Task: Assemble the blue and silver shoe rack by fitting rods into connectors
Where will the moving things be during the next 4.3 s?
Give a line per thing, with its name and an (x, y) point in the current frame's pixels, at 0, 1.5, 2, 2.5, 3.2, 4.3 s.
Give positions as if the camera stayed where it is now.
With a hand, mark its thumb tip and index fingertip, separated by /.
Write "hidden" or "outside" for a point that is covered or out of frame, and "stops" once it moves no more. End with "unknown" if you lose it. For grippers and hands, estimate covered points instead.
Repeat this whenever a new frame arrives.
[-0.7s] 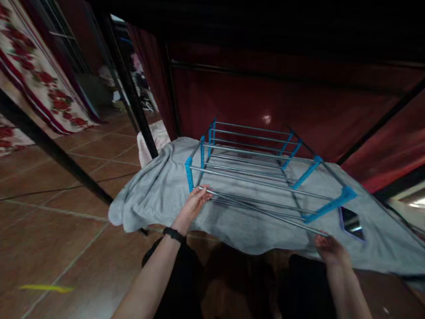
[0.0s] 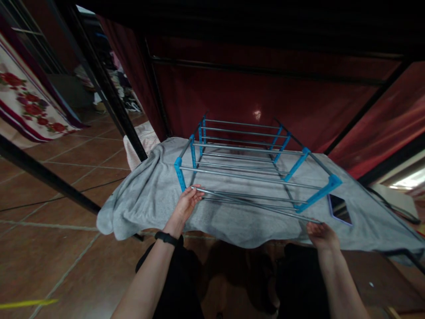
silver metal rod: (256, 206) (253, 206) (261, 206) (264, 209) (247, 214) (249, 162)
right hand: (320, 227)/(320, 223) (325, 213)/(329, 215) (330, 213)/(331, 210) (329, 212)/(328, 213) (301, 217)/(302, 216) (261, 233)/(260, 230)

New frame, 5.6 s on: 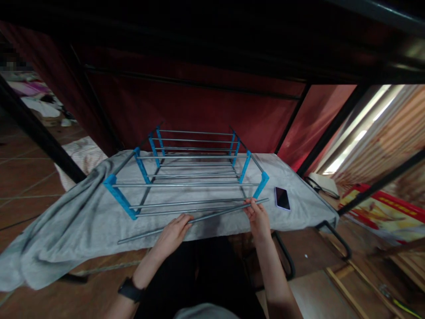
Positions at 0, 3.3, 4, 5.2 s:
silver metal rod: (198, 220) (191, 219) (185, 215) (203, 209)
left hand: (191, 224)/(195, 222) (133, 217)/(134, 215) (165, 225)/(164, 219) (154, 218)/(152, 214)
right hand: (252, 201)/(253, 200) (250, 212)/(249, 213) (219, 204)/(220, 203) (253, 201)/(255, 203)

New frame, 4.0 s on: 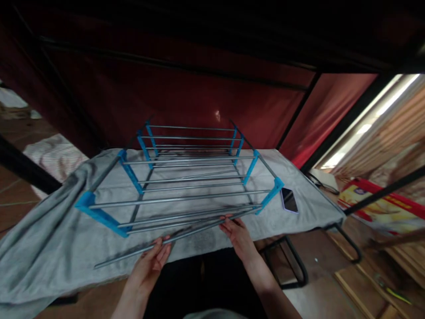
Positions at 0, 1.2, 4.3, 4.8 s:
silver metal rod: (187, 234) (209, 226) (194, 210) (172, 198)
left hand: (163, 245)/(161, 239) (149, 242)/(146, 237) unknown
right hand: (228, 220)/(228, 217) (267, 214)/(269, 215) (243, 178)/(239, 179) (245, 169)/(246, 168)

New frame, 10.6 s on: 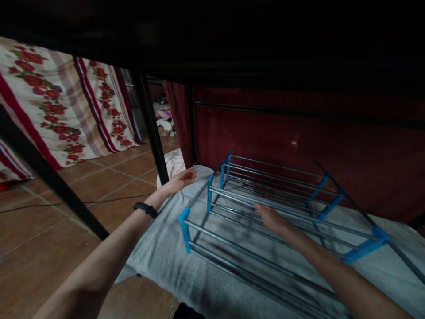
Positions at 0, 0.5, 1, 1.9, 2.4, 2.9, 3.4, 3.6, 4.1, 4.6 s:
left hand: (198, 180)/(199, 175) (211, 192)/(214, 191) (212, 193)/(212, 192) (214, 197)/(214, 196) unknown
right hand: (259, 213)/(251, 211) (259, 213)/(251, 207) (233, 200)/(228, 196) (232, 204)/(227, 201) (230, 203)/(226, 200) (235, 201)/(232, 193) (238, 195)/(240, 197) stops

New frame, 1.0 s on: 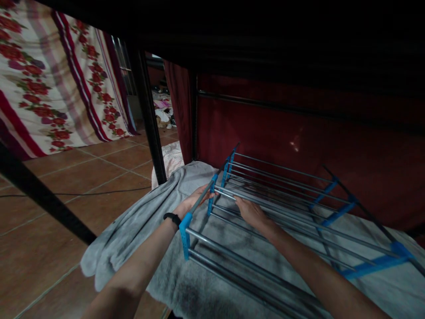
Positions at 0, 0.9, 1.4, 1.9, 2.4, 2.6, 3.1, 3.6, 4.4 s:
silver metal rod: (276, 219) (275, 223) (276, 222) (283, 223) (282, 221) (282, 222) (281, 222) (281, 221) (278, 218)
right hand: (238, 204)/(232, 198) (237, 207)/(231, 203) (235, 206)/(230, 202) (244, 206)/(240, 196) (246, 199)/(247, 201) (246, 199)/(247, 201) (246, 200)/(246, 201) (246, 198)/(246, 200) (245, 196)/(246, 197)

